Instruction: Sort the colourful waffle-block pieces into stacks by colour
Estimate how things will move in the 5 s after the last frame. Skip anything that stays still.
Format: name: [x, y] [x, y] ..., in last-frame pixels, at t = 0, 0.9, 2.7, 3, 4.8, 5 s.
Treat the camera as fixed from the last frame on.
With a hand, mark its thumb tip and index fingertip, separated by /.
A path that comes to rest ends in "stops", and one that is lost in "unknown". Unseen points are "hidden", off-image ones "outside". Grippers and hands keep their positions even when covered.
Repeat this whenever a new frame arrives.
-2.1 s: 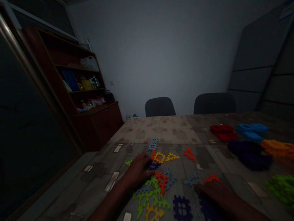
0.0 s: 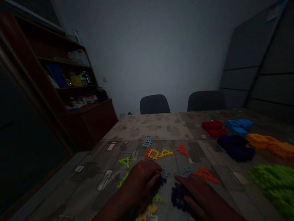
purple square waffle piece: [180, 198] [180, 197] [178, 194] [178, 194] [226, 141] [226, 141]
purple square waffle piece: hidden [200, 201] [227, 142] [227, 142] hidden hidden
left hand: [158, 174]/[162, 176] [176, 206]/[180, 188] unknown
right hand: [187, 196]/[175, 180] [216, 216]/[186, 179] [233, 151]/[231, 137] [237, 149]/[236, 137] [234, 142]/[217, 125] [233, 143]/[215, 127]

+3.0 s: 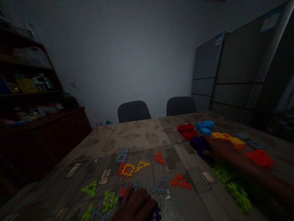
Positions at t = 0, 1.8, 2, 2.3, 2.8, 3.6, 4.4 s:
purple square waffle piece: [156, 212] [198, 142] [198, 142] [198, 143] [198, 143] [197, 142] hidden
right hand: [206, 149]/[204, 137] [203, 143]/[189, 128] [202, 143]/[189, 130] unknown

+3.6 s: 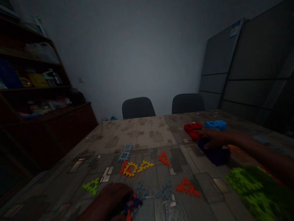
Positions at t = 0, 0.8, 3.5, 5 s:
left hand: [124, 217]/[133, 193] [116, 193]/[122, 178] unknown
right hand: [206, 146]/[192, 132] [186, 147]/[176, 140] [221, 145]/[230, 153] [220, 139]/[221, 138]

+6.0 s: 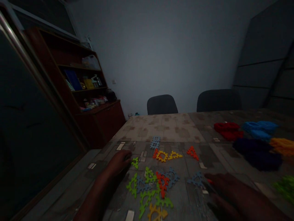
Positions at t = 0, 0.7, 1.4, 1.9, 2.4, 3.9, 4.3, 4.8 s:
orange triangle piece with round hole: [209, 181] [200, 185] [201, 186] [207, 179] [208, 178] [200, 211] [201, 208] [201, 208]
orange triangle waffle piece: [162, 183] [162, 183] [164, 187] [175, 187] outside [200, 210] stops
lime green triangle waffle piece: [135, 163] [149, 167] [151, 165] stops
grey triangle waffle piece: [197, 180] [190, 181] stops
left hand: [132, 160]/[132, 155] [145, 171]/[149, 163] [159, 191]/[169, 183] [172, 188]/[176, 181] [189, 212]/[185, 205] [162, 173]/[167, 171] [157, 167]/[161, 164] [143, 156]/[147, 153]
right hand: [214, 196]/[202, 181] [205, 185]/[196, 173] [206, 192]/[195, 175] [216, 186]/[200, 163] [212, 182]/[200, 159] [209, 213]/[187, 188] [208, 183]/[200, 168] [193, 155]/[191, 153]

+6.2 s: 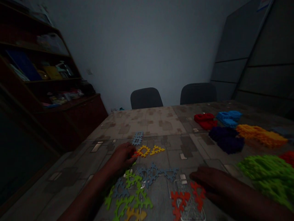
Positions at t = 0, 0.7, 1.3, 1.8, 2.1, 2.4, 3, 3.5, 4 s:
orange triangle piece with round hole: [180, 202] [180, 202] [180, 202] [180, 202] [177, 205] [177, 204] [178, 203] [177, 204] [177, 208]
orange triangle waffle piece: [180, 204] [180, 204] [180, 204] [180, 204] [177, 207] [177, 206] [178, 205] [177, 206] [178, 211]
orange triangle waffle piece: [192, 195] [180, 201] [180, 201] [180, 201] [178, 202] [178, 201] [179, 201] [178, 201] [177, 204]
orange triangle waffle piece: [136, 153] [134, 160] [164, 191] [178, 200] [177, 201] [178, 200] [178, 199] [178, 200] [176, 203]
left hand: [136, 156]/[135, 156] [131, 162]/[129, 163] [162, 198]/[169, 186] [168, 205]/[182, 191] [158, 199]/[156, 205] [167, 216]/[158, 216] [166, 204]/[163, 207] [157, 205]/[156, 204] [154, 203]/[157, 200]

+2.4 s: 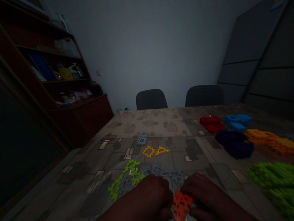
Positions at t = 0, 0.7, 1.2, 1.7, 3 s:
left hand: [171, 216]/[163, 215] [170, 204]/[167, 207] [162, 204]/[160, 203] [159, 202]/[161, 199] [153, 192]/[159, 185]
right hand: [185, 211]/[181, 199] [189, 214]/[178, 192] [185, 220]/[170, 187] [180, 208]/[178, 209] [189, 207]/[181, 204]

